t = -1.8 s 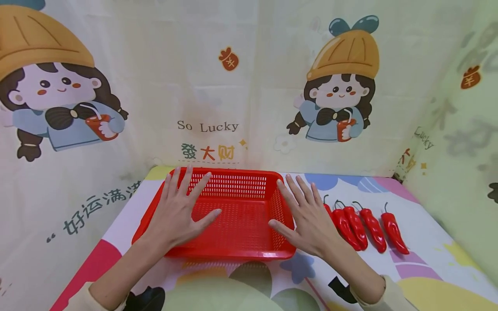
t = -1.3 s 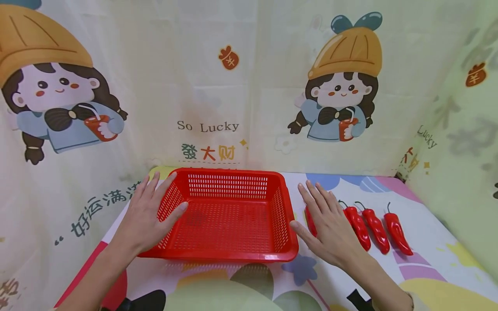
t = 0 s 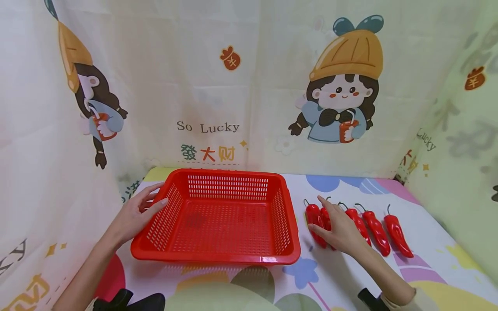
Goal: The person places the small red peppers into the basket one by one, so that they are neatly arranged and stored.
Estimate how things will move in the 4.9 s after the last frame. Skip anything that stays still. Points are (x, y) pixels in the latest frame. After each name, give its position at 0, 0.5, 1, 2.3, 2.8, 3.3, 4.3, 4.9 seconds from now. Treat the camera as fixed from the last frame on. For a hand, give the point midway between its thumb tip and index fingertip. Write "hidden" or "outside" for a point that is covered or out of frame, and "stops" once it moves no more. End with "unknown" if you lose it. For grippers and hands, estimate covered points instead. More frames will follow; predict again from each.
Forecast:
small red pepper: (315, 223) (314, 223) (310, 224) (308, 213) (307, 199) (287, 188) (242, 186) (220, 188)
right hand: (316, 215) (312, 220) (307, 222) (309, 212) (308, 196) (288, 186) (241, 181) (217, 182)

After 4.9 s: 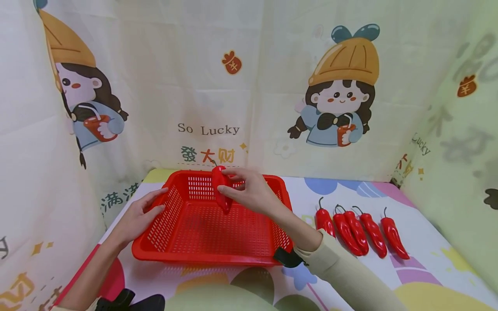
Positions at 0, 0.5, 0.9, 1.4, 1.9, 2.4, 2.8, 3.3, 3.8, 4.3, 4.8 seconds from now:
small red pepper: (222, 188) (209, 189) (201, 193) (194, 202) (191, 213) (189, 218) (190, 220) (186, 226) stops
right hand: (218, 183) (204, 182) (198, 187) (190, 199) (187, 213) (187, 216) (188, 218) (193, 197) (210, 179) (232, 176) (252, 177)

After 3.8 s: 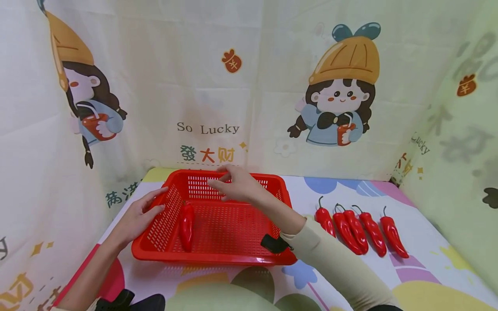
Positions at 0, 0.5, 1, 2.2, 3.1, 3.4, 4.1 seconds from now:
right hand: (210, 178) (233, 176) (253, 177) (305, 189) (322, 208) (322, 215) (323, 223)

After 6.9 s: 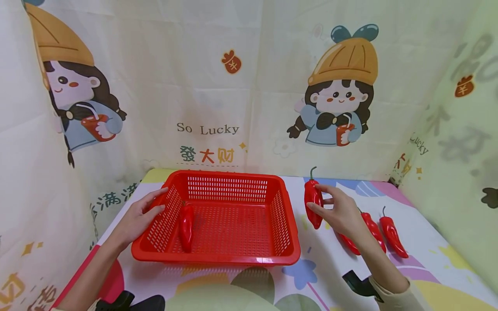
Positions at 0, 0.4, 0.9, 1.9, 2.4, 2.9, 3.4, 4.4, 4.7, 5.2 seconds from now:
small red pepper: (314, 203) (301, 195) (284, 191) (253, 189) (237, 191) (223, 194) (214, 199) (208, 215) (206, 220) (212, 227)
right hand: (313, 198) (301, 190) (283, 187) (249, 186) (233, 187) (217, 188) (207, 195) (201, 212) stops

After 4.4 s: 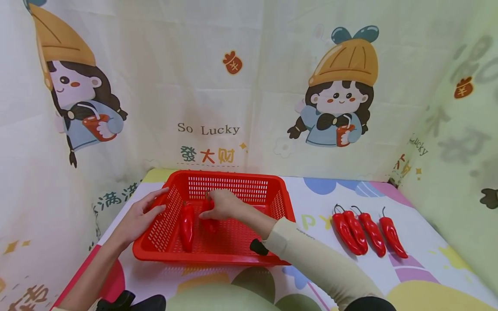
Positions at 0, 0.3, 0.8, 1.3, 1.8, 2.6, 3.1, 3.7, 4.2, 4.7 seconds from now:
small red pepper: (209, 215) (207, 220) (213, 227) stops
right hand: (202, 212) (200, 212) (204, 213) (206, 221) (211, 205) (237, 181) (259, 183) (281, 189) (295, 194) (306, 202)

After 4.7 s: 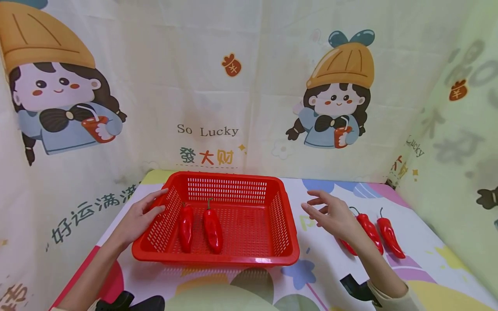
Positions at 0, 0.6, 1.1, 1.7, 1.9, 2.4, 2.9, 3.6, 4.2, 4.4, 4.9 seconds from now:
small red pepper: (348, 247) (348, 247) (348, 247) (348, 247) (348, 247) (340, 233) (334, 231) (338, 231) (334, 224) (332, 220) (329, 210)
right hand: (305, 203) (315, 210) (324, 216) (332, 222) (335, 224) (336, 227) (333, 229) (337, 229) (336, 223) (334, 219) (331, 211)

